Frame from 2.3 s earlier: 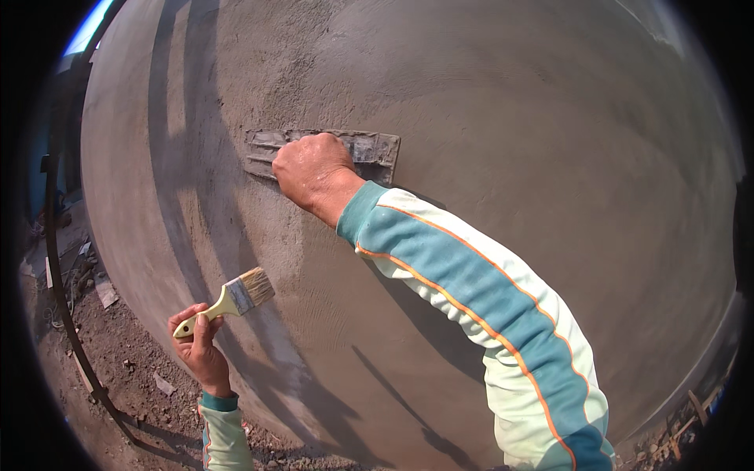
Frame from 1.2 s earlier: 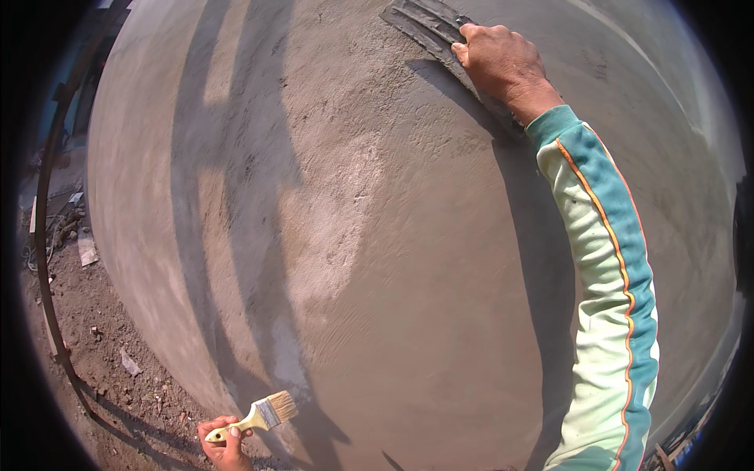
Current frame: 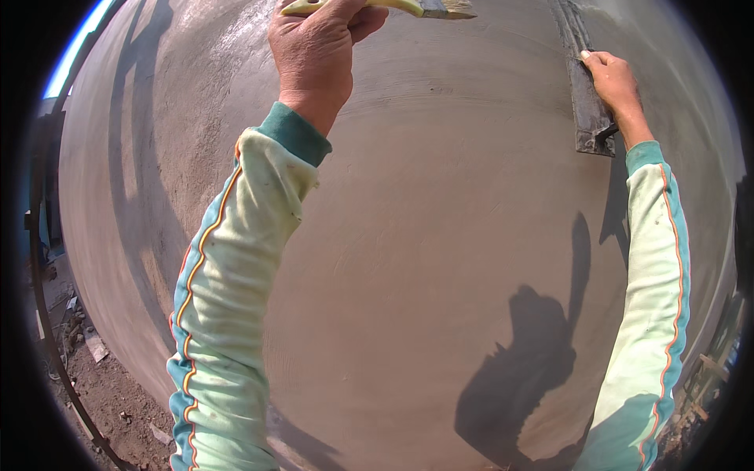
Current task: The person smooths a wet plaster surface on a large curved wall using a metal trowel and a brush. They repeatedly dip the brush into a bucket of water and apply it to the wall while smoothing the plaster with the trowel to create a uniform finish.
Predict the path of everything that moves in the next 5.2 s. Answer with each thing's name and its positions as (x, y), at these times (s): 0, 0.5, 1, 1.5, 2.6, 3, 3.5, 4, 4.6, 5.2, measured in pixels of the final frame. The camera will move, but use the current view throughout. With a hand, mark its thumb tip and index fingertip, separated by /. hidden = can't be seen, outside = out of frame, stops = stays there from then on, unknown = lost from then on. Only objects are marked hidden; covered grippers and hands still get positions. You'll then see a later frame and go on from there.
rectangular plastering trowel: (587, 80) (570, 76) (559, 74) (496, 174) (616, 87) (471, 151) (658, 123) (689, 167) (600, 42) (449, 45)
paintbrush with pale yellow handle: (395, 5) (369, 17) (351, 28) (235, 377) (510, 353) (453, 412) (450, 401) (473, 393) (450, 403) (407, 403)
left hand: outside outside (300, 19)/(295, 20) (208, 394)/(197, 395) (486, 405)/(451, 394) (418, 465)/(382, 456) (419, 439)/(394, 429) (439, 431)/(412, 424) (428, 446)/(406, 434) (396, 435)/(379, 429)
right hand: (584, 52)/(587, 57) (566, 43)/(571, 48) (557, 42)/(562, 46) (489, 178)/(474, 182) (613, 56)/(610, 66) (461, 145)/(450, 146) (660, 114)/(662, 112) (694, 155)/(693, 164) (594, 18)/(602, 34) (438, 26)/(441, 21)

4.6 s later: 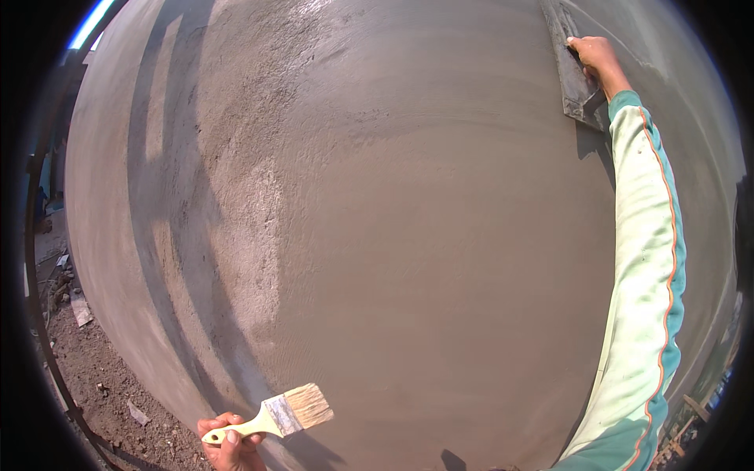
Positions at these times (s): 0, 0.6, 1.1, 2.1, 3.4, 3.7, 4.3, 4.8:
rectangular plastering trowel: (573, 65) (352, 78) (394, 51) (664, 182) (653, 160) (652, 175) (432, 111) (595, 170)
paintbrush with pale yellow handle: (267, 418) (263, 409) (273, 400) (392, 413) (437, 399) (430, 397) (392, 382) (459, 302)
left hand: (230, 438)/(222, 422) (244, 429)/(235, 419) (243, 419)/(234, 406) (356, 434)/(339, 419) (400, 413)/(383, 398) (398, 410)/(384, 399) (366, 401)/(342, 395) (444, 321)/(421, 306)
right hand: (565, 35)/(576, 56) (334, 60)/(348, 53) (385, 27)/(390, 34) (670, 166)/(669, 175) (656, 142)/(661, 145) (657, 155)/(654, 161) (441, 98)/(441, 99) (602, 188)/(606, 177)

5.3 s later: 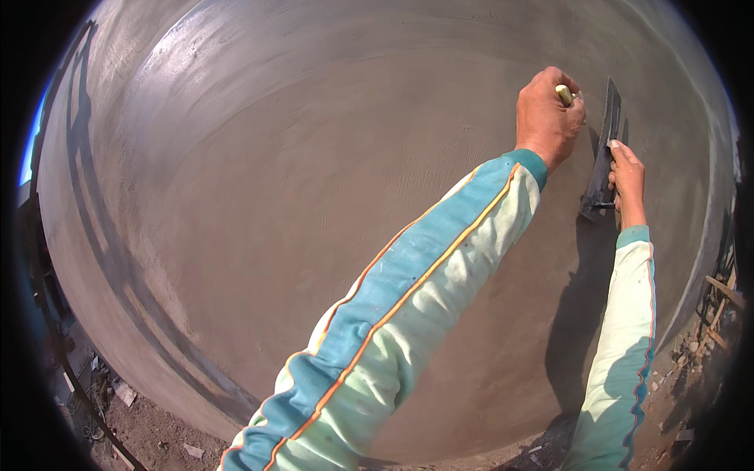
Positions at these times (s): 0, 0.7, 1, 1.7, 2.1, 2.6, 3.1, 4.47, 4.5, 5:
rectangular plastering trowel: (606, 153) (396, 101) (234, 162) (279, 109) (494, 42) (619, 137) (409, 34) (703, 150) (704, 157) (587, 105)
paintbrush with pale yellow handle: (568, 97) (154, 221) (179, 359) (249, 392) (311, 215) (520, 2) (205, 92) (656, 222) (664, 199) (279, 189)
left hand: (575, 101)/(568, 91) (136, 235)/(135, 230) (168, 367)/(167, 365) (235, 402)/(231, 401) (285, 233)/(278, 223) outside (180, 102)/(178, 101) (640, 251)/(614, 225) (663, 200)/(638, 175) (234, 207)/(221, 196)
right hand: (612, 142)/(609, 142) (393, 85)/(412, 71) (232, 159)/(245, 145) (284, 106)/(281, 101) (508, 42)/(496, 24) (627, 122)/(623, 126) (398, 5)/(404, 9) (701, 132)/(699, 131) (706, 143)/(704, 145) (602, 98)/(582, 82)

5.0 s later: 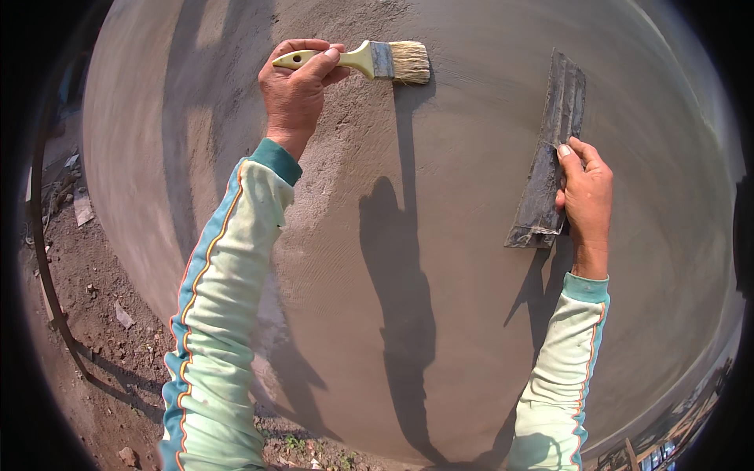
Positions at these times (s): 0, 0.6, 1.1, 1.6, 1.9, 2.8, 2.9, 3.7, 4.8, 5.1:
rectangular plastering trowel: (554, 151) (384, 182) (478, 33) (632, 222) (627, 224) (424, 140) (536, 101) (588, 70) (697, 238) (713, 244)
paintbrush with pale yellow handle: (357, 59) (142, 345) (195, 392) (440, 152) (520, 62) (172, 348) (150, 383) hidden hidden hidden
left hand: (333, 49)/(328, 42) (125, 350)/(125, 350) (178, 395)/(174, 396) (414, 151)/(409, 137) (516, 42)/(503, 39) (153, 347)/(149, 347) (133, 375)/(129, 376) unknown
right hand: (563, 148)/(565, 141) (388, 200)/(375, 173) (469, 14)/(482, 12) (640, 226)/(641, 217) (638, 218)/(632, 214) (430, 154)/(425, 125) (538, 106)/(548, 91) (590, 53)/(596, 63) (701, 238)/(705, 230) (713, 241)/(716, 239)

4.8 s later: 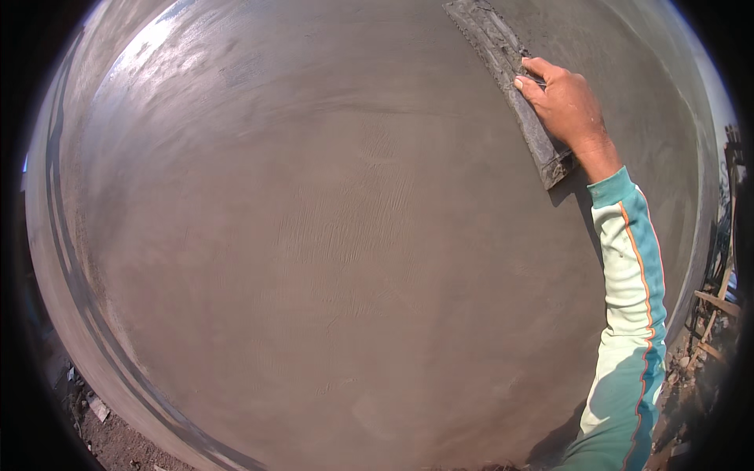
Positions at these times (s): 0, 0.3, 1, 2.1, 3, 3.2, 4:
rectangular plastering trowel: (521, 89) (576, 65) (569, 55) (486, 156) (451, 171) (304, 155) (206, 407)
paintbrush with pale yellow handle: hidden hidden hidden (229, 453) (184, 133) (109, 201) outside
right hand: (524, 82)/(529, 63) (569, 61)/(575, 55) (564, 50)/(570, 40) (501, 189)/(501, 155) (450, 162)/(469, 149) (290, 142)/(325, 119) (201, 415)/(196, 401)

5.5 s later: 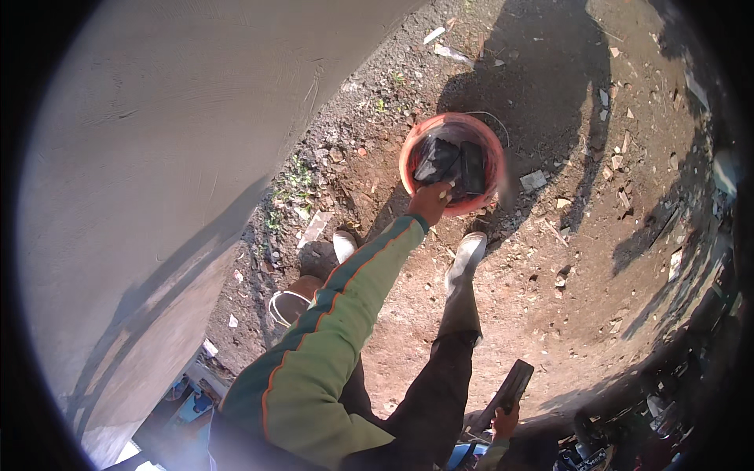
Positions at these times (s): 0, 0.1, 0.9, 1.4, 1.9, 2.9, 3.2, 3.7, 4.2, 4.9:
rectangular plastering trowel: (504, 400) (516, 383) hidden hidden hidden hidden hidden hidden hidden hidden
paintbrush with pale yellow handle: hidden hidden hidden hidden hidden (133, 386) hidden hidden (80, 383) (218, 411)
left hand: (451, 195)/(449, 187) (439, 204)/(435, 197) unknown
right hand: (497, 411)/(513, 397) (511, 386)/(523, 375) unknown

